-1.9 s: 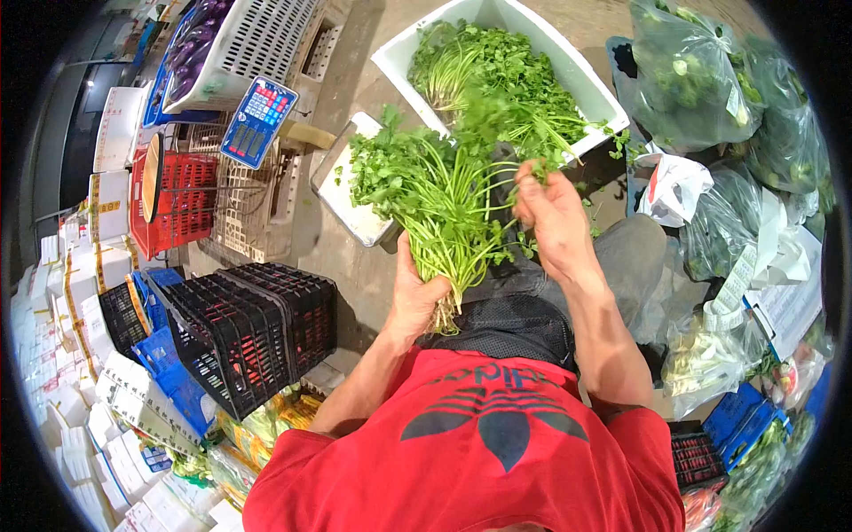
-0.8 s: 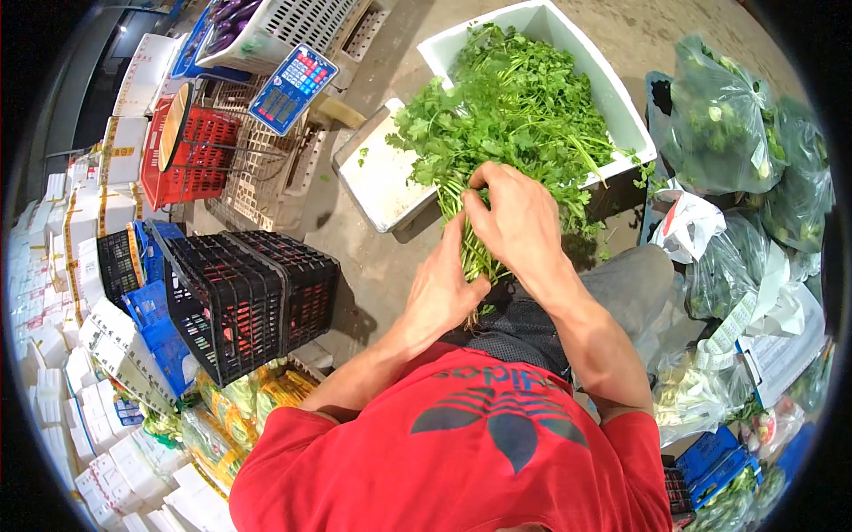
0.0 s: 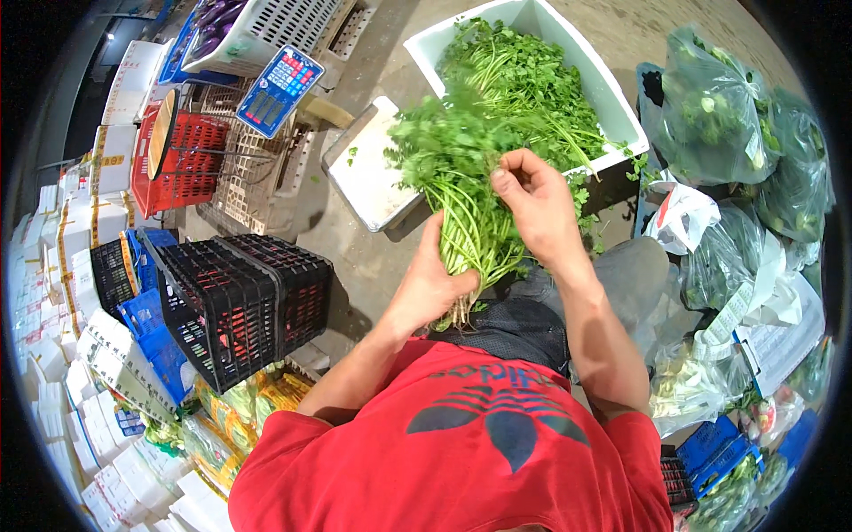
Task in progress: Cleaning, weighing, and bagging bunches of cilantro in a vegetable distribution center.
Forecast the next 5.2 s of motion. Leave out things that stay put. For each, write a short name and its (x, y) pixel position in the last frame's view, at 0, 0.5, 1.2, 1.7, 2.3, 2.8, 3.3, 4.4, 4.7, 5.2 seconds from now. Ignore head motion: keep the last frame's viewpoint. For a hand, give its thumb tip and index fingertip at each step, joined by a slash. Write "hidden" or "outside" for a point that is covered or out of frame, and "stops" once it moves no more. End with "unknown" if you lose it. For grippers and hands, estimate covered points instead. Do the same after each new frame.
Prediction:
bunch of cilantro: (466, 193) (453, 195) (455, 195) (413, 185) (509, 198) (500, 187) (474, 186) (468, 186) (473, 181) (489, 188)
left hand: (475, 271)/(454, 211) (468, 254)/(444, 206) (457, 232)/(438, 211) (433, 220)/(404, 197) (478, 287)/(430, 220) (459, 269)/(462, 243) (463, 273)/(450, 236) (470, 264)/(443, 222) (473, 260)/(444, 218) (466, 259)/(460, 237)
right hand: (495, 175)/(496, 177) (529, 281)/(529, 282) (478, 298)/(469, 299) (596, 297)/(589, 295) (487, 241)/(466, 229) (508, 230)/(461, 227) (497, 231)/(524, 217) (515, 175)/(516, 164) (499, 200)/(503, 192) (466, 281)/(464, 282)

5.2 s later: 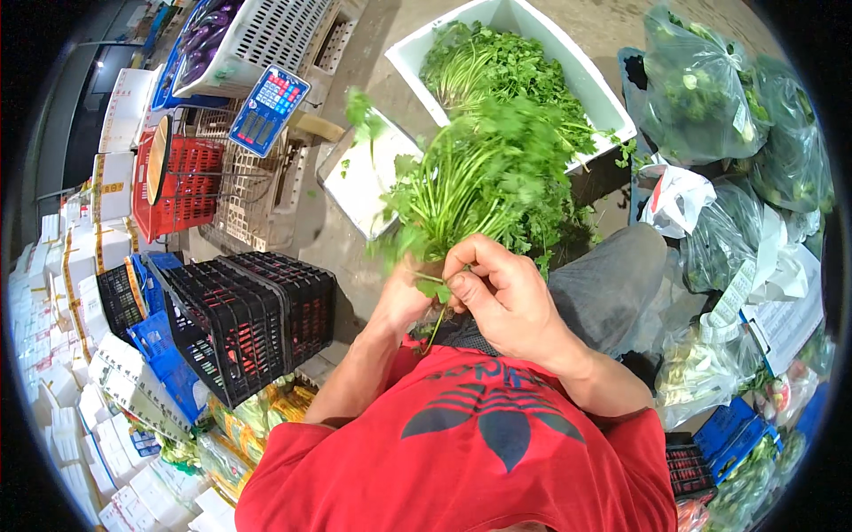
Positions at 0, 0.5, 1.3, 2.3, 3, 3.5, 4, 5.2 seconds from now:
left hand: (455, 261)/(449, 239) (462, 245)/(441, 212) (471, 248)/(450, 211) (460, 252)/(437, 220) (467, 260)/(442, 224) (461, 257)/(451, 241) (477, 245)/(472, 239) (468, 245)/(452, 217)
right hand: (449, 282)/(448, 283) (545, 223)/(541, 209) (475, 189)/(472, 187) (582, 240)/(578, 232) (482, 155)/(487, 150) (446, 300)/(442, 284) (471, 334)/(466, 317) (481, 243)/(484, 225)

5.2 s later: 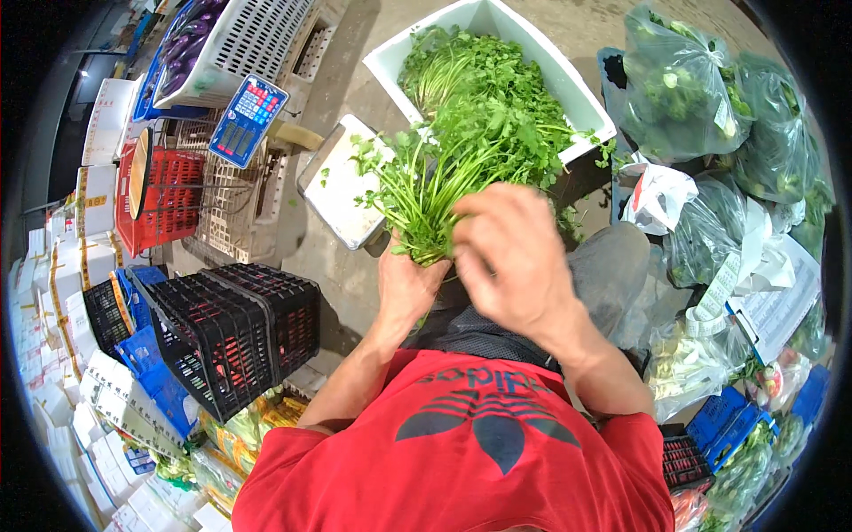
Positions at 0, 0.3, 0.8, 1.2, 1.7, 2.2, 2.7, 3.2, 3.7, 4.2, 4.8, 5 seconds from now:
bunch of cilantro: (453, 180) (454, 186) (429, 162) (476, 199) (468, 198) (464, 205) (450, 199) (432, 194) (443, 182) (427, 182) (413, 189) (424, 191)
left hand: (450, 252)/(434, 224) (441, 240)/(430, 222) (427, 222)/(416, 199) (450, 307)/(426, 252) (448, 289)/(449, 245) (460, 285)/(452, 245) (461, 273)/(445, 234) (441, 254)/(433, 232) (447, 244)/(443, 224) (419, 222)/(433, 222) (433, 252)/(414, 219) (447, 272)/(423, 226)
right hand: (464, 252)/(466, 234) (419, 317)/(417, 306) (515, 261)/(520, 215) (454, 248)/(443, 229) (480, 243)/(450, 236) (488, 241)/(462, 253) (482, 235)/(494, 235) (511, 229)/(506, 230) (473, 331)/(468, 324) (562, 288)/(552, 283) (683, 230)/(684, 212) (569, 229)/(585, 200)

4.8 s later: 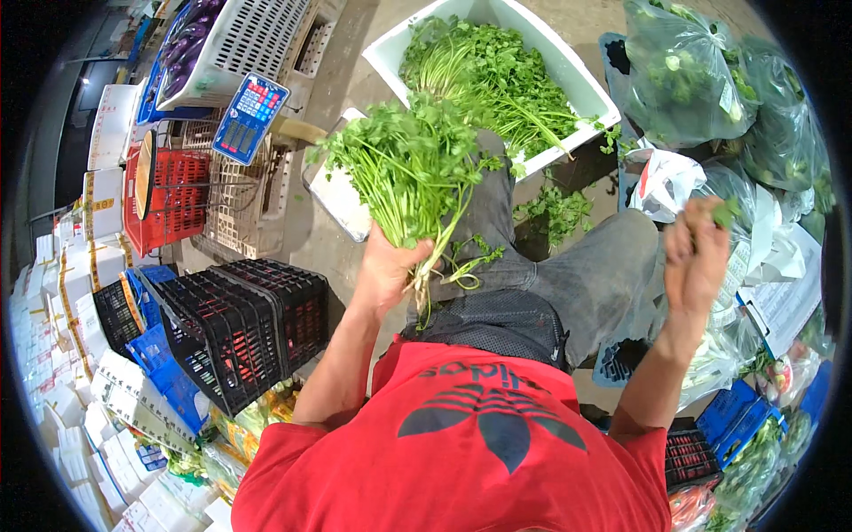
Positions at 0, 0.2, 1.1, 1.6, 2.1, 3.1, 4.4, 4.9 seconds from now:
bunch of cilantro: (410, 180) (421, 181) (432, 183) (449, 186) (441, 181) (435, 185) (437, 182) (492, 181)
left hand: (432, 242)/(412, 209) (447, 262)/(422, 217) (450, 272)/(437, 236) (451, 278)/(413, 221) (452, 283)/(445, 235) (446, 273)/(429, 227) (446, 271)/(418, 226) (454, 279)/(422, 235)
right hand: (686, 214)/(687, 196) (569, 215)/(586, 186) (481, 226)/(464, 209) (467, 228)/(442, 219) (472, 226)/(437, 223) (510, 174)/(510, 171) (533, 234)/(540, 226) (480, 229)/(451, 221)

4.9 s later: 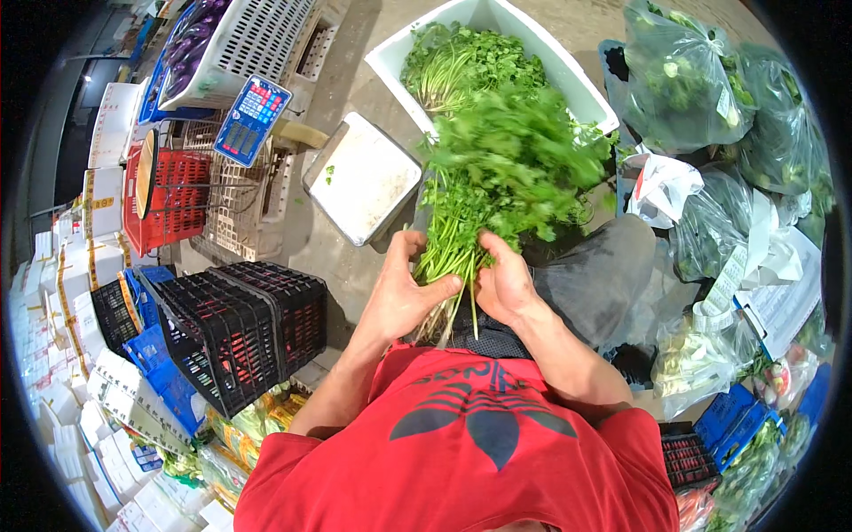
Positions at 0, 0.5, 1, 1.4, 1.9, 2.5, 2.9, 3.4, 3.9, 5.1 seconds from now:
bunch of cilantro: (493, 186) (480, 197) (475, 184) (471, 184) (464, 180) (538, 196) (576, 189) (700, 278) (669, 347) (705, 97)
white plastic bag with red print: (662, 189) (662, 189) (662, 189) (662, 189) (662, 189) (662, 189) (662, 189) (662, 189) (664, 190) (618, 53)
left hand: (454, 282)/(423, 238) (419, 253)/(430, 228) (456, 274)/(449, 237) (462, 272)/(443, 217) (455, 262)/(436, 219) (490, 287)/(490, 227) (529, 341)/(553, 281) (559, 271)/(577, 260) (670, 192)/(690, 193) (720, 50)/(721, 32)
right hand: (480, 233)/(452, 225) (494, 219)/(455, 210) (497, 217)/(453, 218) (473, 234)/(478, 249) (497, 203)/(496, 194) (520, 278)/(506, 229) (570, 250)/(532, 246) (683, 336)/(667, 305) (650, 386)/(650, 357) (635, 101)/(641, 87)

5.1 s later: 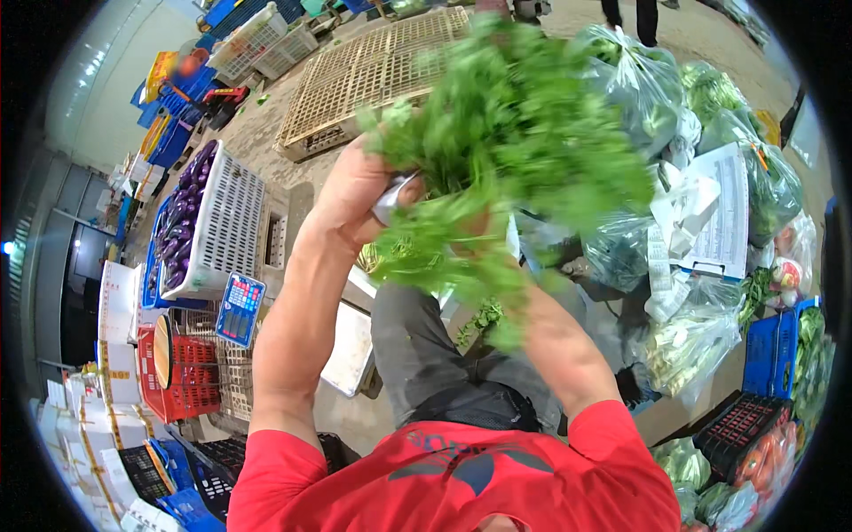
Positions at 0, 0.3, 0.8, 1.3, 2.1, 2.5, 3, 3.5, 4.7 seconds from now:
bunch of cilantro: (506, 153) (429, 218) (324, 270) (306, 349) (305, 356) stops
white plastic bag with red print: (394, 197) (407, 219) (340, 264) (306, 333) stops
bunch of cilantro: hidden hidden hidden hidden hidden (349, 233) (359, 232) (365, 213) (352, 202)
left hand: (422, 148)/(427, 127) (349, 193)/(347, 154) (256, 282)/(247, 266) (292, 371)/(282, 365) (351, 330)/(344, 320) (364, 256)/(362, 251) (378, 253)/(369, 252) (367, 229)/(358, 222) (341, 219)/(340, 214)
right hand: (453, 203)/(455, 189) (437, 231)/(434, 214) (375, 260)/(370, 246) (323, 330)/(315, 331) (540, 289)/(539, 279) (534, 292)/(535, 284) (533, 290)/(532, 285) (537, 290)/(534, 285) (445, 287)/(451, 277)

